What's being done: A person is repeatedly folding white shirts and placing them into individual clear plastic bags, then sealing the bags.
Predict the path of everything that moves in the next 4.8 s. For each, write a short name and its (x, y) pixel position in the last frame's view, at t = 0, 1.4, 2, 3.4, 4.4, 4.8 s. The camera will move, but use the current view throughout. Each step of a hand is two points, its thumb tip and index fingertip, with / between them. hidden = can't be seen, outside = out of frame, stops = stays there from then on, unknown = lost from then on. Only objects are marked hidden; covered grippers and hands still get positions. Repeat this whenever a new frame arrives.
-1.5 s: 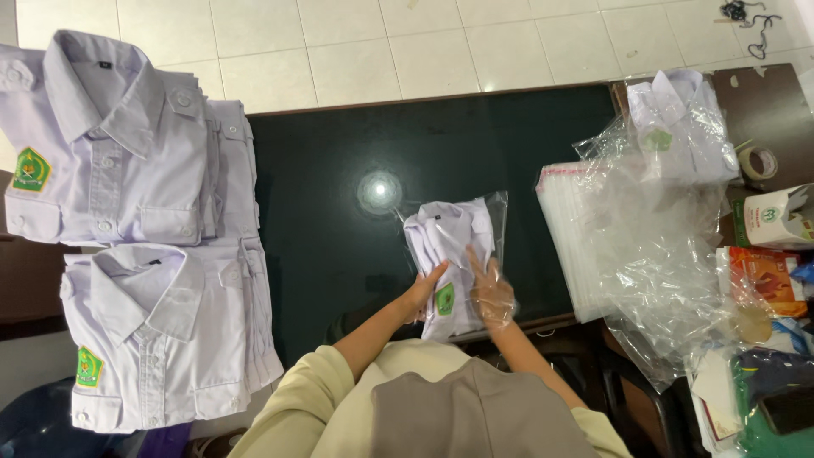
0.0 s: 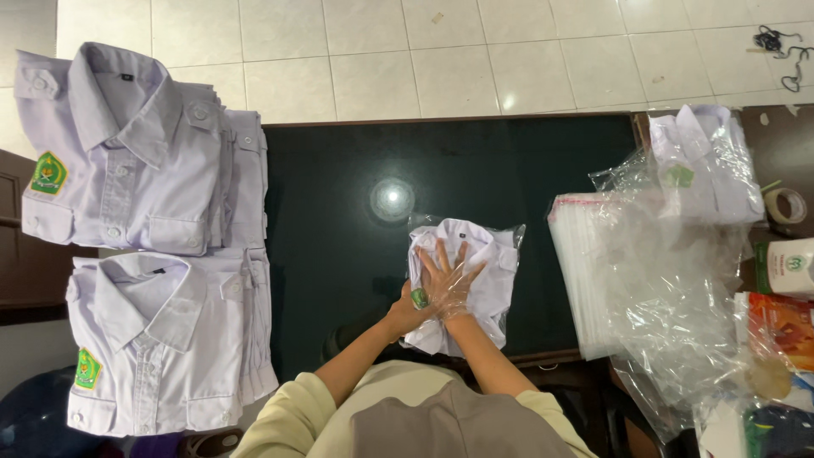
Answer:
folded white shirt with green badge: (460, 282) (470, 280) (470, 283) (472, 282) (484, 266) (492, 256)
clear plastic bag: (463, 282) (471, 280) (472, 283) (473, 282) (483, 269) (493, 259)
left hand: (446, 312)/(413, 288) (443, 312)/(425, 306) (459, 310)/(430, 306) (442, 334)/(423, 316) (427, 302)/(402, 307) (477, 307)/(461, 305)
right hand: (441, 280)/(417, 257) (452, 283)/(463, 253) (439, 283)/(445, 262) (445, 307)/(462, 283) (437, 344)/(459, 305) (449, 316)/(478, 292)

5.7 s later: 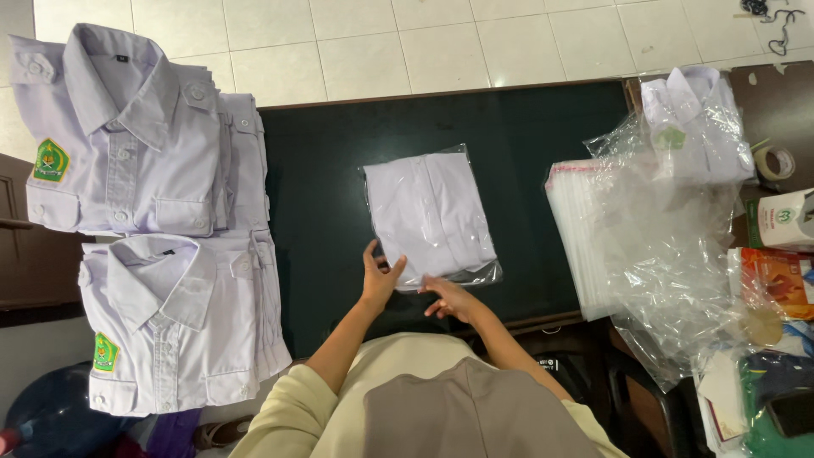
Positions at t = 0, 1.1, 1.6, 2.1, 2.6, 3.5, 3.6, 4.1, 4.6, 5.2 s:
folded white shirt with green badge: (429, 216) (423, 217) (423, 217) (423, 218) (421, 216) (415, 221) (417, 223) (417, 220) (419, 228) (625, 285)
clear plastic bag: (430, 220) (427, 221) (422, 221) (423, 217) (421, 216) (414, 223) (416, 223) (417, 220) (418, 228) (620, 288)
left hand: (408, 266)/(378, 251) (387, 319)/(396, 297) (384, 303)/(383, 304) (379, 276)/(373, 281) (383, 271)/(372, 272) (382, 282)/(372, 284) (383, 280)/(373, 279) (392, 299)/(390, 285) (441, 293)/(437, 288) (464, 300)/(463, 248)
right hand: (423, 285)/(423, 293) (478, 307)/(469, 298) (483, 290)/(486, 295) (482, 275)/(482, 277) (483, 281)/(482, 278) (444, 290)/(447, 258) (446, 292)/(448, 259) (458, 283)/(449, 261) (451, 285)/(447, 265) (663, 299)/(668, 273)

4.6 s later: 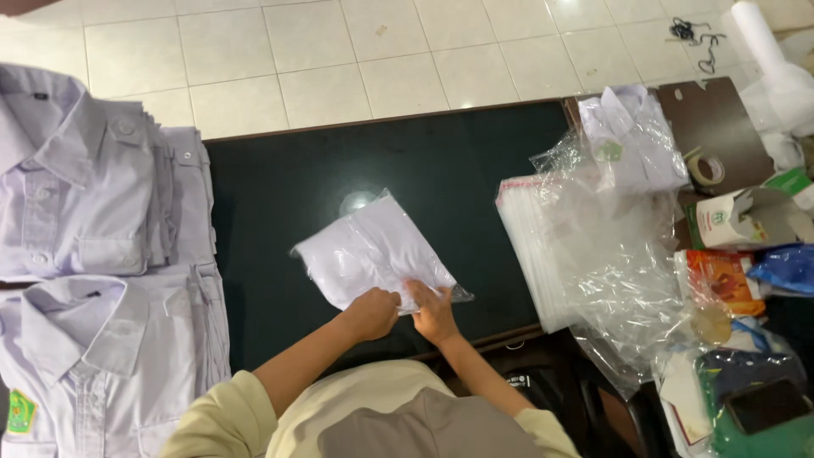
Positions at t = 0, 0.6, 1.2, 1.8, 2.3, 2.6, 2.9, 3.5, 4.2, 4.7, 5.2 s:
folded white shirt with green badge: (374, 254) (586, 288) (575, 183) (634, 169) (639, 130) (618, 126) (622, 155) stops
clear plastic bag: (375, 254) (587, 287) (576, 181) (634, 168) (639, 129) (618, 125) (622, 155) stops
folded white shirt with green badge: (95, 375) (95, 375) (95, 375) (95, 375) (95, 375) (95, 375) (95, 375) (95, 375) (95, 375) (105, 367) (209, 342)
left hand: (399, 318)/(396, 314) (424, 324)/(420, 271) (422, 306)/(418, 258) (423, 302)/(420, 257) (424, 294)/(424, 255) (412, 298)/(426, 255) (423, 313)/(426, 260) (339, 307)/(326, 263) outside/(174, 406) outside/(156, 399) (296, 359)/(289, 330)
right hand: (410, 310)/(404, 289) (613, 309)/(617, 283) (604, 218)/(603, 216) (695, 193)/(686, 186) (674, 175)/(673, 168) (629, 150)/(625, 140) (512, 146)/(507, 129) (422, 315)/(420, 285) (419, 309)/(420, 279) (420, 308)/(420, 279) (306, 296)/(292, 314)

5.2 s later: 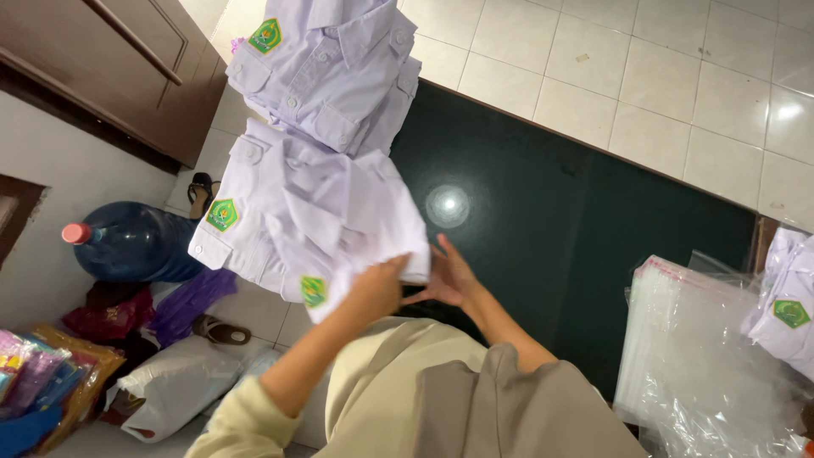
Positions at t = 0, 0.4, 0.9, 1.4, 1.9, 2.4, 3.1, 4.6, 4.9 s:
folded white shirt with green badge: (350, 235) (423, 263) (489, 271) (502, 279) (502, 279) (502, 279) (502, 279) (563, 327) (558, 325)
clear plastic bag: hidden hidden hidden hidden (695, 364) (628, 309) (512, 289) (452, 218) (454, 215)
left hand: (404, 291)/(409, 265) (411, 288)/(419, 272) (456, 266)/(439, 252) (432, 273)/(434, 266) (402, 269)/(408, 263) (458, 263)/(459, 254) (456, 271)/(453, 265) (412, 277)/(397, 272) (425, 292)/(418, 259)
right hand: (443, 246)/(419, 254) (463, 289)/(466, 277) (532, 293)/(538, 297) (625, 337)/(644, 333) (682, 382)/(689, 392) (578, 317)/(580, 317) (499, 340)/(501, 339) (575, 350)/(600, 352) (579, 329)/(607, 346)

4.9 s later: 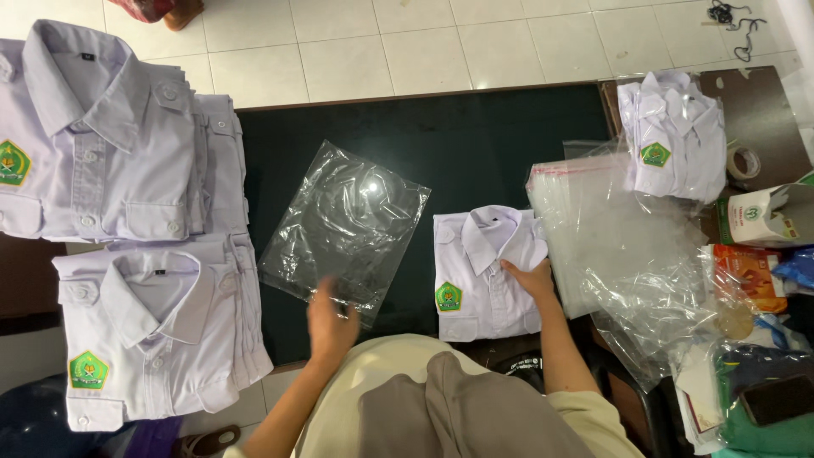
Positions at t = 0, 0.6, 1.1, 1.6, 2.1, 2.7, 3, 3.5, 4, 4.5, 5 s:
folded white shirt with green badge: (488, 274) (477, 271) (465, 261) (473, 266) (494, 288) (449, 288) (432, 286) (439, 287) (490, 289) (493, 299) (486, 301)
clear plastic bag: (346, 232) (346, 232) (346, 232) (346, 232) (337, 223) (339, 217) (339, 217) (339, 217) (335, 221) (333, 226) (351, 227)
left hand: (357, 316)/(333, 290) (470, 266)/(436, 250) (461, 277)/(446, 264) (436, 294)/(433, 265) (365, 309)/(352, 275) (460, 269)/(434, 263) (468, 277)/(437, 275) (382, 301)/(377, 275) (315, 313)/(327, 294) (349, 312)/(352, 290) (365, 284)/(358, 277)
right hand: (506, 268)/(537, 265) (489, 272)/(518, 276) (449, 306)/(474, 274) (469, 279)/(496, 269) (503, 298)/(509, 284) (450, 292)/(471, 274) (402, 322)/(424, 282) (438, 312)/(463, 271) (498, 297)/(495, 290) (501, 299)/(505, 293) (482, 301)/(504, 288)

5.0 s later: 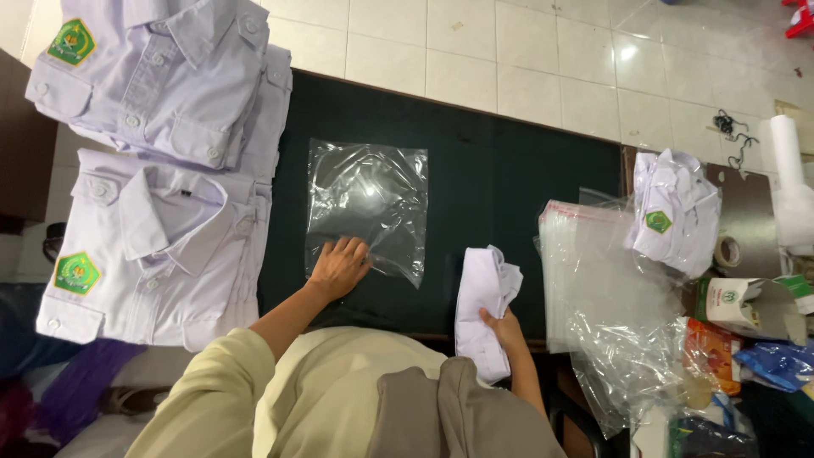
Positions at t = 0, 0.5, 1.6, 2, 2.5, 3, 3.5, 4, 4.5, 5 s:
folded white shirt with green badge: (485, 312) (486, 312) (517, 289) (512, 294) (512, 294) (512, 294) (512, 294) (509, 296) (504, 291) (487, 284)
clear plastic bag: (368, 212) (381, 206) (391, 216) (367, 215) (368, 223) (365, 216) (358, 211) stops
left hand: (367, 269)/(362, 261) (383, 253)/(386, 251) (382, 286)/(394, 274) (414, 282)/(408, 266) (367, 279)/(366, 247) (371, 271)/(364, 241) (355, 260)/(368, 232) (476, 297)/(443, 287) (479, 295)/(452, 284) (473, 310)/(450, 287)
right hand: (471, 316)/(493, 311) (477, 315)/(493, 312) (505, 298)/(530, 284) (519, 296)/(564, 277) (407, 280)/(414, 283) (401, 288)/(404, 286) (525, 297)/(562, 301) (509, 312)/(548, 313) (502, 300)/(528, 308) (458, 328)/(497, 295)

